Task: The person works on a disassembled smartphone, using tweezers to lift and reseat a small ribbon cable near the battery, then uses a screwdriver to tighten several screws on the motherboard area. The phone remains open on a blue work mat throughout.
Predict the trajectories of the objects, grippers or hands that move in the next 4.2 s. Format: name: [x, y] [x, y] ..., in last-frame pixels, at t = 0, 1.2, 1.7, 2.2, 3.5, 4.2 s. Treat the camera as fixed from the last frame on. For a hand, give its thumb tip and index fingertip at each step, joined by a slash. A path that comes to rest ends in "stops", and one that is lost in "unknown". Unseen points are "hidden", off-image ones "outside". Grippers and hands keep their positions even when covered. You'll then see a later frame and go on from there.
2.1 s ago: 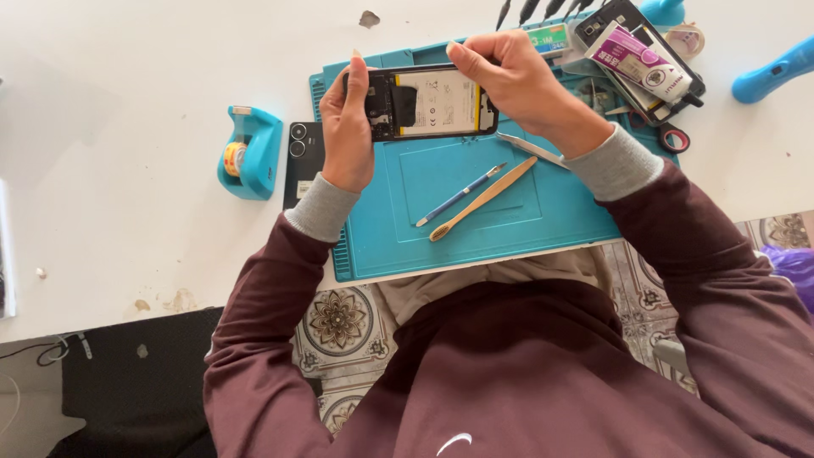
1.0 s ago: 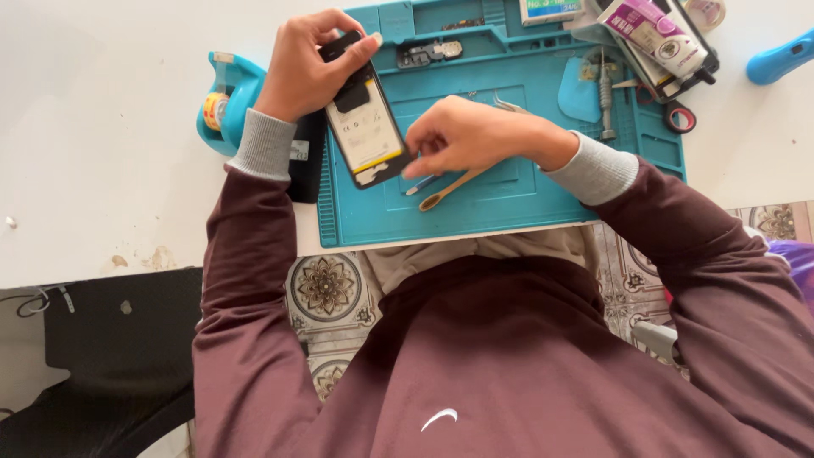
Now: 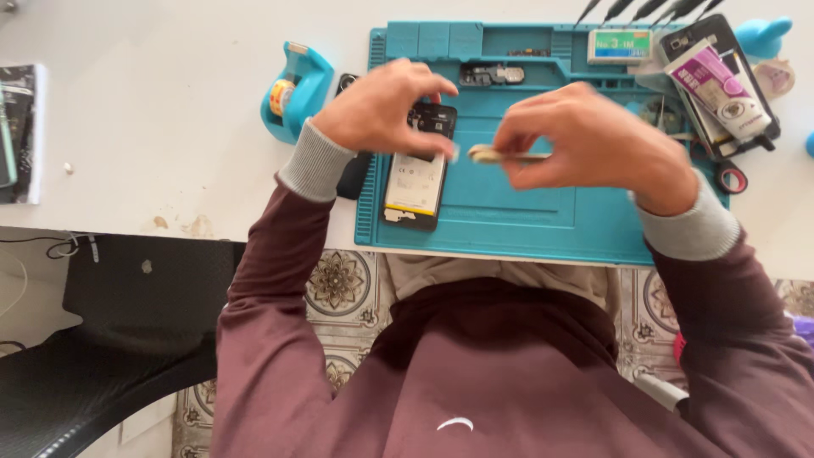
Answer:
opened smartphone with exposed battery: [420, 168] [428, 168] [498, 178] [522, 192] [500, 212] [500, 212]
wooden toothbrush: [511, 156] hidden outside hidden [582, 57] [582, 57]
left hand: [445, 160]/[453, 94] [397, 211]/[459, 137] [517, 220]/[486, 131] [560, 229]/[495, 157] [484, 222]/[475, 202] [459, 238]/[451, 212]

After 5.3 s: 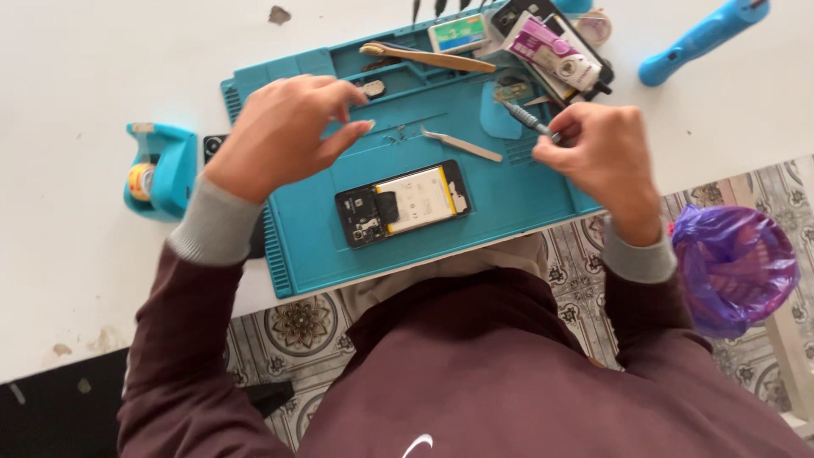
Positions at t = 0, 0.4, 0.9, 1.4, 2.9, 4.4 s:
gray precision screwdriver: [530, 121] [469, 61] [425, 66] [396, 79] [431, 48] [419, 76]
left hand: [367, 127]/[357, 104] [364, 123]/[359, 124] [368, 118]/[364, 117] [422, 220]/[403, 187] [408, 137]/[387, 117] [405, 130]/[397, 129]
right hand: [538, 132]/[548, 122] [462, 60]/[464, 48] [412, 89]/[425, 68] [387, 106]/[399, 56] [418, 62]/outside [406, 107]/[434, 51]

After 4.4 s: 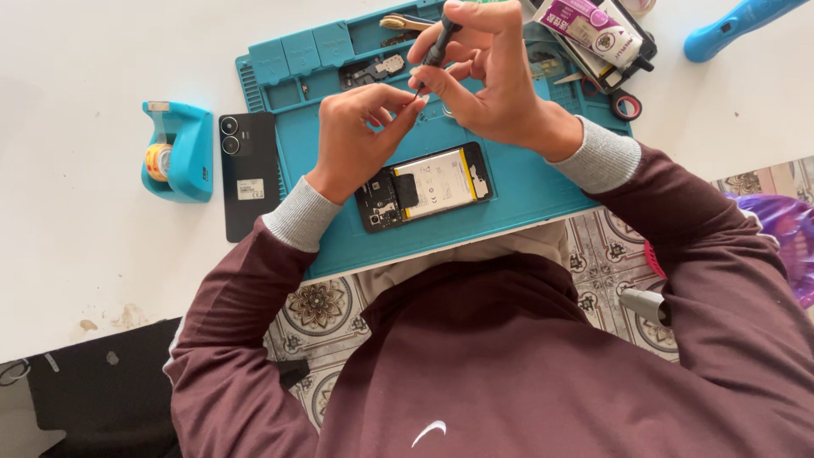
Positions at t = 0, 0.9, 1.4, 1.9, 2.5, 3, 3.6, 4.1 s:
gray precision screwdriver: [439, 46] [469, 43] [506, 124] [495, 130] [482, 142] stops
left hand: [423, 104]/[414, 103] [429, 116]/[406, 68] [410, 107]/[404, 108] [409, 105]/[404, 108] [401, 100]/[395, 103] [394, 124]/[395, 112] [400, 116]/[390, 113] [394, 113]/[396, 109]
right hand: [424, 79]/[455, 17] [448, 77]/[478, 3] [496, 135]/[529, 91] [484, 140]/[506, 104] [478, 162]/[488, 126] [480, 152]/[493, 117] [481, 145]/[495, 112] [474, 146]/[490, 117]

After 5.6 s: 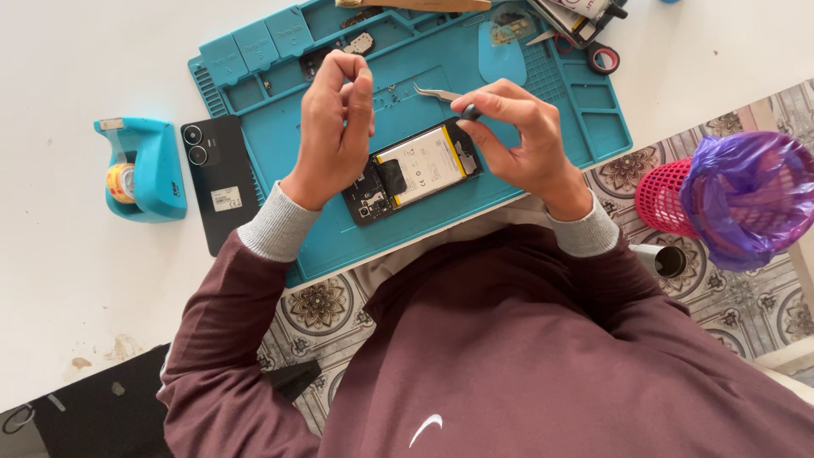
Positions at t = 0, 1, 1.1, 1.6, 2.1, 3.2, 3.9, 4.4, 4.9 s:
gray precision screwdriver: [471, 113] [441, 94] [443, 96] [448, 95] [501, 152] [489, 161] [498, 159] [490, 160] [492, 152]
left hand: [370, 80]/[370, 86] [382, 85]/[390, 100] [382, 84]/[391, 99] [381, 86]/[393, 73] [371, 77]/[365, 46] [370, 72]/[375, 55] [370, 93]/[370, 85] [380, 100]/[366, 97] [368, 94]/[360, 90]
right hand: [461, 123]/[476, 94] [433, 106]/[491, 68] [433, 107]/[489, 67] [444, 108]/[498, 77] [488, 154]/[519, 121] [494, 170]/[493, 147] [491, 178]/[502, 139] [494, 178]/[498, 146] [489, 168]/[495, 133]

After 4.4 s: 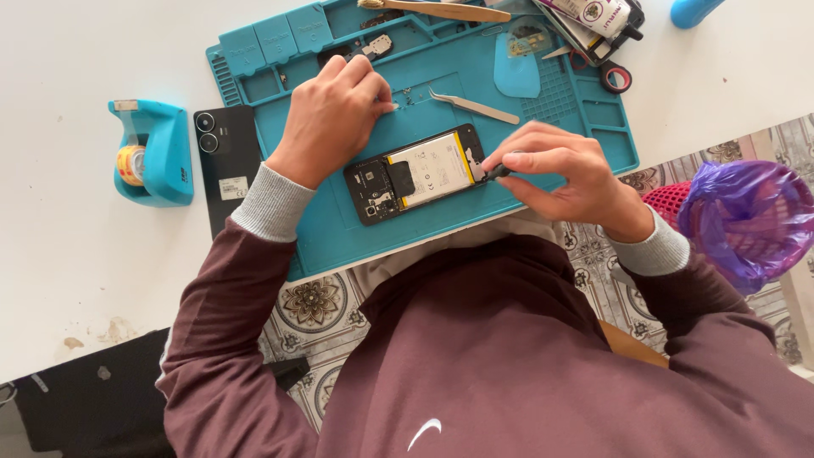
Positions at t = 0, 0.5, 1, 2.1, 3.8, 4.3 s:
gray precision screwdriver: [497, 170] [499, 163] [494, 140] [388, 16] [377, 97] [406, 201]
left hand: [391, 103]/[377, 99] [380, 96]/[372, 92] [382, 106]/[374, 105] [329, 51]/[337, 72] [280, 52]/[327, 87] [271, 46]/[321, 71]
right hand: [499, 188]/[506, 158] [495, 178]/[504, 144] [492, 150]/[503, 100] [378, 35]/outside [395, 108]/[400, 108] [407, 208]/[410, 185]

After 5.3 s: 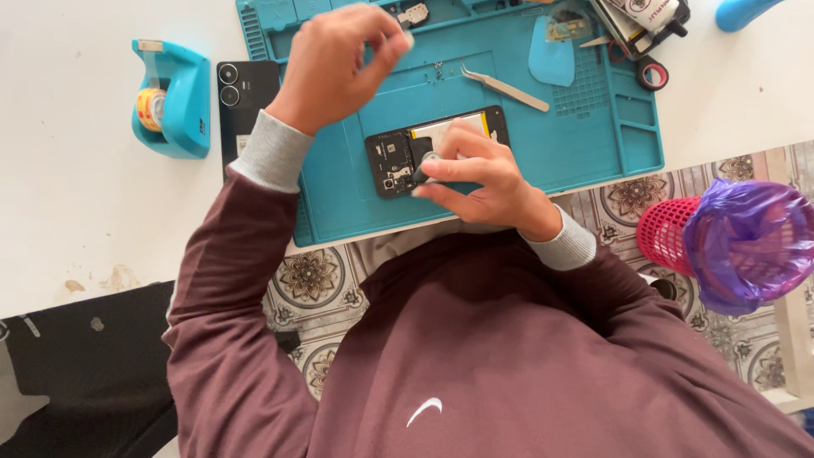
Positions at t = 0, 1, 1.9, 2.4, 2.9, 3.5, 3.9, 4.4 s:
gray precision screwdriver: [426, 168] [415, 193] [502, 107] [516, 102] [532, 111] [413, 171] [407, 174] [407, 177]
left hand: [396, 44]/[391, 43] [400, 19]/[386, 27] [424, 38]/[431, 65] [446, 59]/[438, 94] [430, 63]/[452, 73] [395, 37]/[398, 69] [399, 39]/[403, 70] [399, 39]/[414, 57]
right hand: [417, 193]/[420, 170] [404, 209]/[399, 202] [484, 118]/[558, 93] [498, 111]/[573, 107] [504, 118]/[580, 109] [406, 185]/[416, 157] [402, 187]/[409, 162] [403, 191]/[403, 166]

